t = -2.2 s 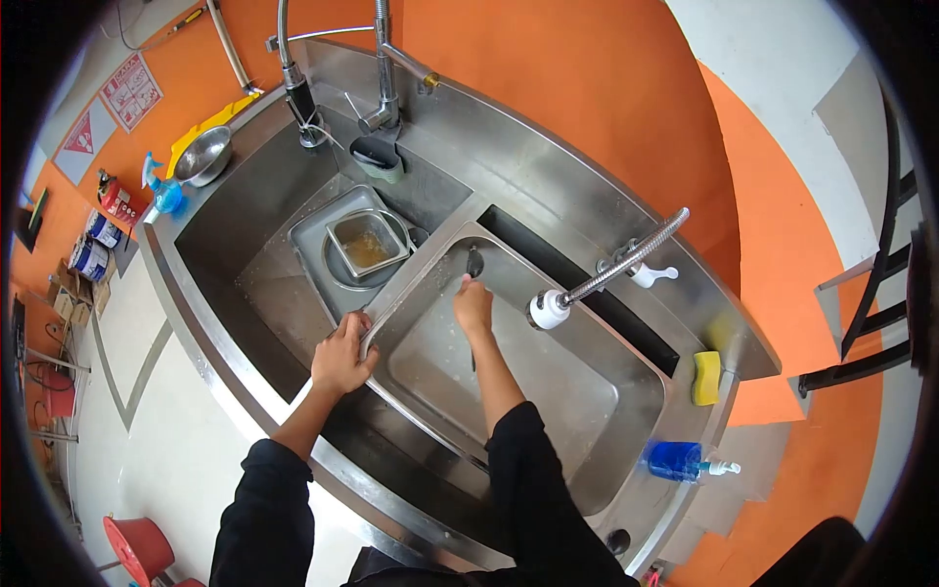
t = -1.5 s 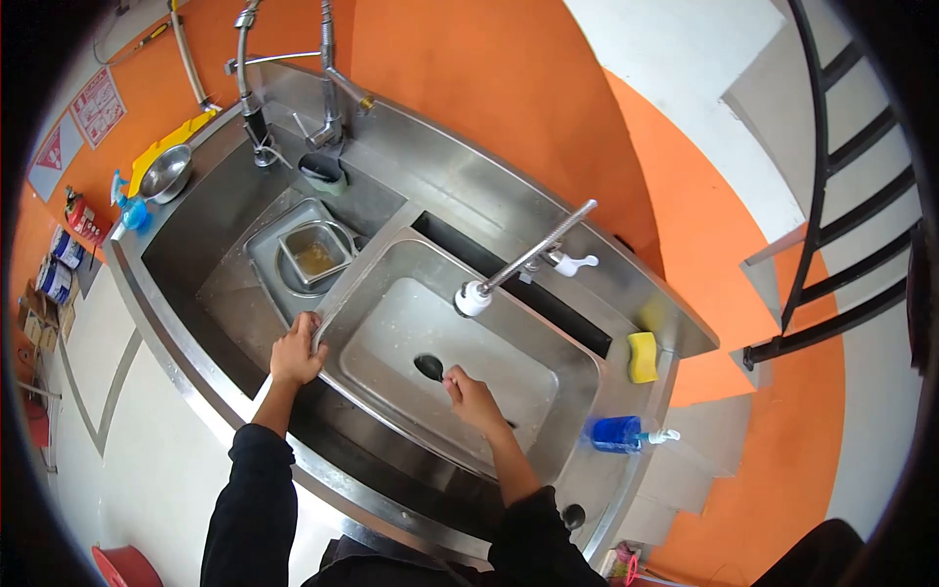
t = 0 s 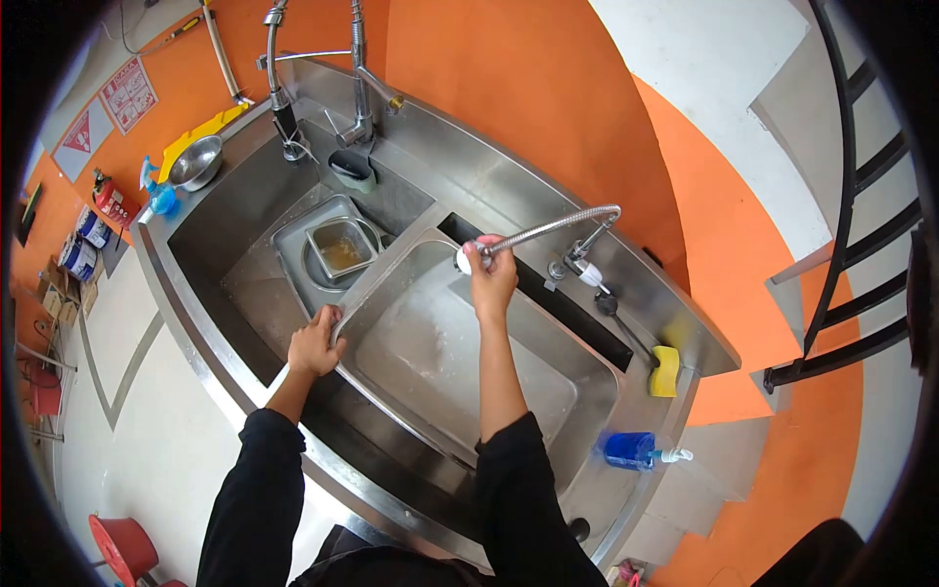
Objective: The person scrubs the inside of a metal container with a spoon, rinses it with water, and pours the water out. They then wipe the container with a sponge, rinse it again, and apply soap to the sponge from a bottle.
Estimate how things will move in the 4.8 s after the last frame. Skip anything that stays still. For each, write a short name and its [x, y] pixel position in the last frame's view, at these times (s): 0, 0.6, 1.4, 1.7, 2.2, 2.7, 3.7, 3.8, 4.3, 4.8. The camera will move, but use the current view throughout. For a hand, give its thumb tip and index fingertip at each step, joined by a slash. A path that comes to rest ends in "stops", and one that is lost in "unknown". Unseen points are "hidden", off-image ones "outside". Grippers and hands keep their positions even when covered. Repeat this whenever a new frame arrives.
white faucet spray head on flexible metal hose: [472, 258] [454, 264] [450, 256] [446, 266] [453, 273] [460, 262] stops
left hand: [342, 340]/[334, 317] [343, 340]/[341, 310] stops
right hand: [467, 245]/[481, 242] [462, 245]/[470, 245] [460, 239]/[466, 241] [459, 244]/[464, 247] [461, 257]/[469, 254] [464, 247]/[472, 249] [378, 331]/[390, 308] [374, 331]/[386, 308] [362, 334]/[369, 311] [453, 266]/[472, 246]

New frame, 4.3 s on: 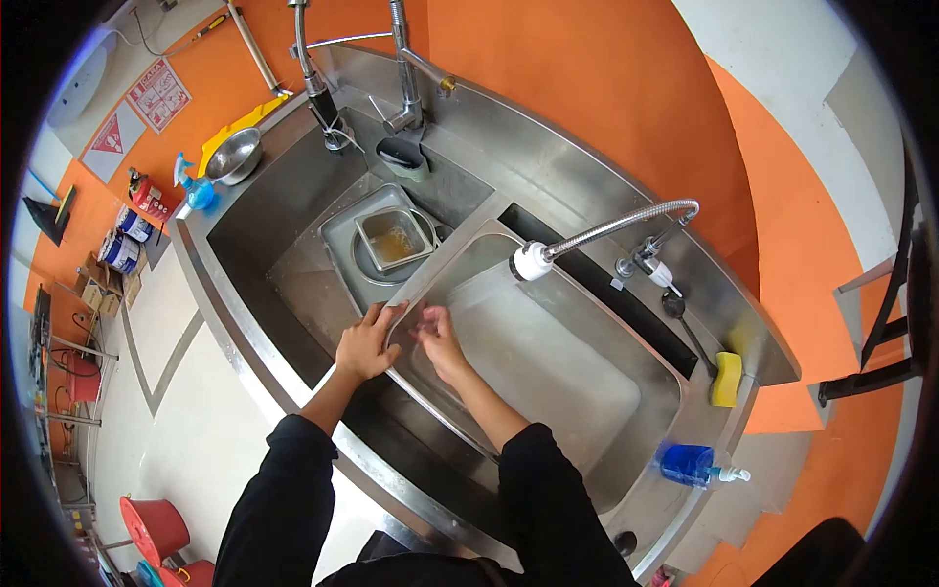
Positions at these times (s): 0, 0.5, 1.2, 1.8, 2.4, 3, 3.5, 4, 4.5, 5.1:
white faucet spray head on flexible metal hose: [531, 261] [529, 257] [523, 264] [531, 290] [537, 300] [546, 315] [566, 341] [560, 335] [566, 341] [548, 324]
left hand: [394, 345]/[401, 304] [399, 332]/[399, 309] [408, 319]/[407, 299] [419, 380]/[405, 382] [420, 401]/[421, 398] [411, 390]/[404, 389] [443, 414]/[442, 406] [474, 424]/[475, 424] [448, 402]/[451, 399] [414, 379]/[413, 377]
right hand: [416, 333]/[423, 308] [519, 264]/[539, 242] [510, 269]/[528, 248] [537, 279]/[539, 270] [540, 291]/[548, 285] [545, 309]/[557, 305] [560, 341]/[577, 330] [558, 332]/[570, 323] [565, 335]/[574, 329] [553, 318]/[560, 316]

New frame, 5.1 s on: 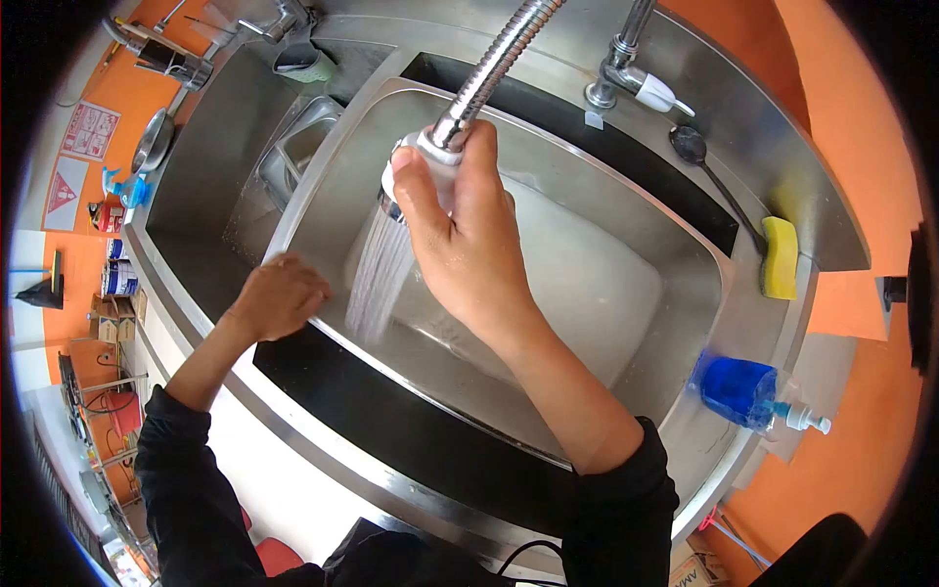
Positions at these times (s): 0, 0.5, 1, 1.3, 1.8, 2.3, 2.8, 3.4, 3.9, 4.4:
white faucet spray head on flexible metal hose: [421, 172] [416, 171] [553, 260] [559, 259] [554, 256] [555, 261] [580, 273] [667, 297] [658, 298] [611, 287]
left hand: [321, 307]/[326, 304] [336, 334]/[324, 332] [456, 410]/[472, 407] [461, 407]/[469, 400] [463, 426]/[479, 403] [468, 432]/[472, 404] [521, 430]/[537, 417] [558, 438]/[563, 436] [579, 435]/[583, 425] [545, 457]/[555, 447]
right hand: [399, 150]/[435, 150] [390, 152]/[436, 145] [539, 246]/[543, 224] [538, 249]/[554, 238] [532, 246]/[555, 238] [539, 247]/[557, 237] [563, 258]/[576, 243] [666, 287]/[659, 262] [653, 281]/[655, 266] [606, 270]/[602, 252]

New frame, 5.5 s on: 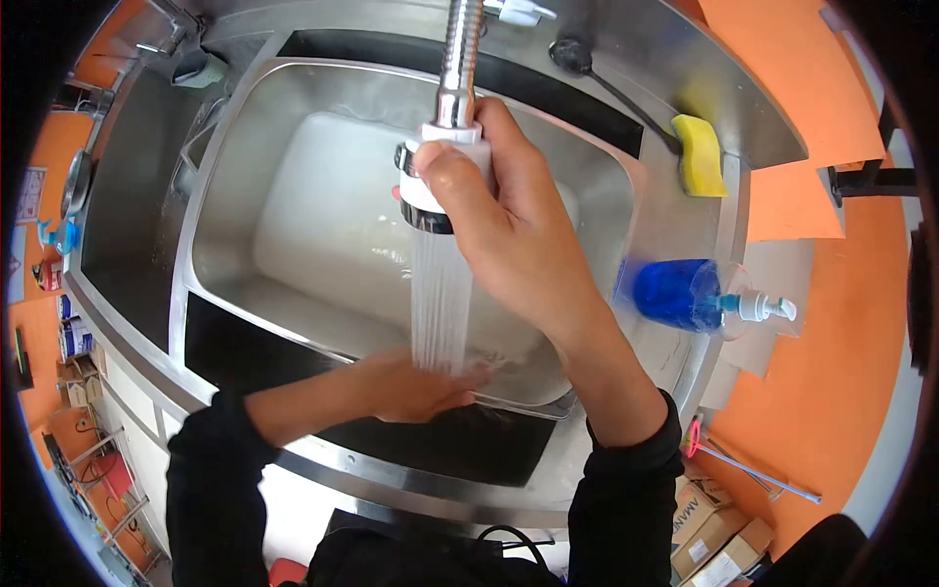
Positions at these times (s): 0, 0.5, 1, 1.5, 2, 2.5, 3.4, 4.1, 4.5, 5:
white faucet spray head on flexible metal hose: [443, 179] [478, 180] [470, 174] [545, 167] [559, 154] [562, 151] [581, 138] [575, 113] [579, 110] [593, 108]
left hand: [458, 398]/[463, 379] [434, 393]/[447, 383] [427, 393]/[462, 375] [527, 384]/[530, 364] [572, 311]/[569, 297] [557, 322]/[561, 304] [562, 293]/[570, 260] [517, 171]/[552, 155] [536, 166]/[572, 153] [513, 147]/[543, 136]
right hand: [415, 156]/[439, 145] [457, 156]/[470, 147] [452, 154]/[461, 146] [525, 151]/[532, 136] [527, 137]/[552, 121] [528, 137]/[555, 129] [547, 127]/[574, 114] [545, 101]/[581, 85] [554, 105]/[588, 83] [562, 109]/[594, 86]

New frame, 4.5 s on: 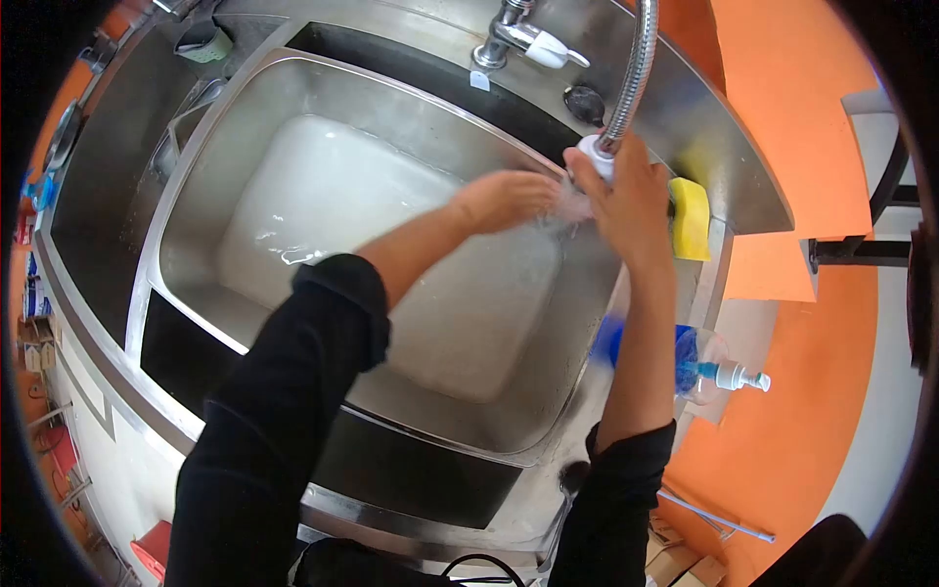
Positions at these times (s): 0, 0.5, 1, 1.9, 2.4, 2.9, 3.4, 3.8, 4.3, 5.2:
white faucet spray head on flexible metal hose: [591, 166] [605, 166] [573, 153] [474, 108] [466, 101] [462, 102] [467, 108] [465, 109] [468, 107] [469, 158]
left hand: [528, 210]/[568, 203] [512, 189]/[544, 183] [496, 188]/[527, 163] [409, 122]/[396, 75] [413, 143]/[399, 80] [435, 114]/[404, 85] [427, 135]/[430, 101] [415, 192]/[445, 157] [386, 168]/[418, 147] [342, 259]/[339, 237]
right hand: [568, 157]/[603, 139] [576, 163]/[610, 143] [553, 147]/[587, 131] [450, 103]/[503, 90] [442, 99]/[488, 84] [445, 96]/[479, 79] [457, 99]/[480, 85] [455, 98]/[482, 83] [457, 99]/[482, 84] [454, 238]/[472, 214]

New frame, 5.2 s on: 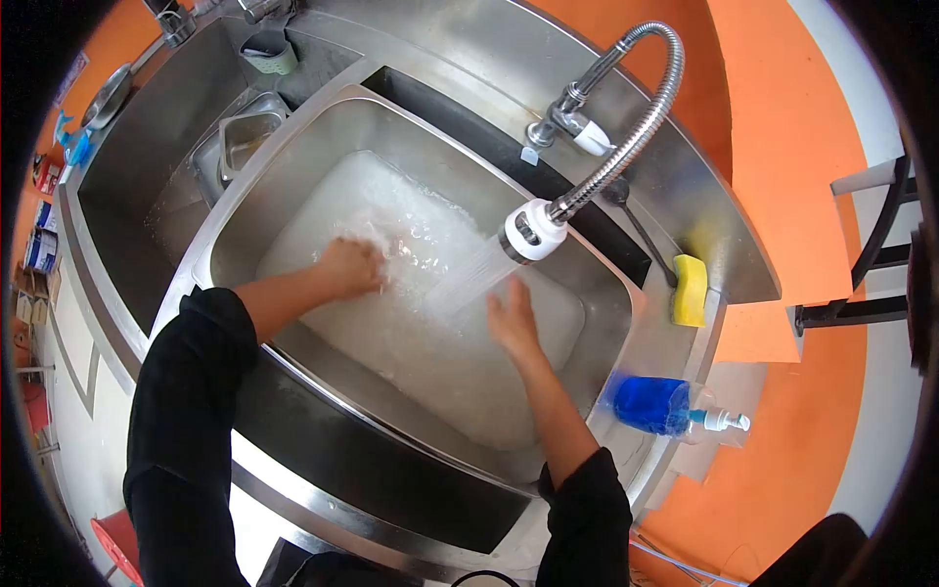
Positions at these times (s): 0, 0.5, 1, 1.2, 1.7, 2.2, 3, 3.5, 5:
left hand: [381, 295]/[377, 273] [357, 283]/[368, 271] [381, 285]/[383, 261] [381, 268]/[391, 234] [374, 270]/[392, 231] [367, 270]/[383, 239] [382, 273]/[380, 256] [374, 271]/[375, 256] [410, 313]/[419, 293]
right hand: [489, 291]/[505, 272] [435, 332]/[442, 329] [431, 341]/[429, 327] [425, 363]/[420, 342] [430, 354]/[434, 341] [427, 350]/[428, 328] [419, 347]/[408, 315] [412, 348]/[412, 316] [532, 269]/[536, 264]

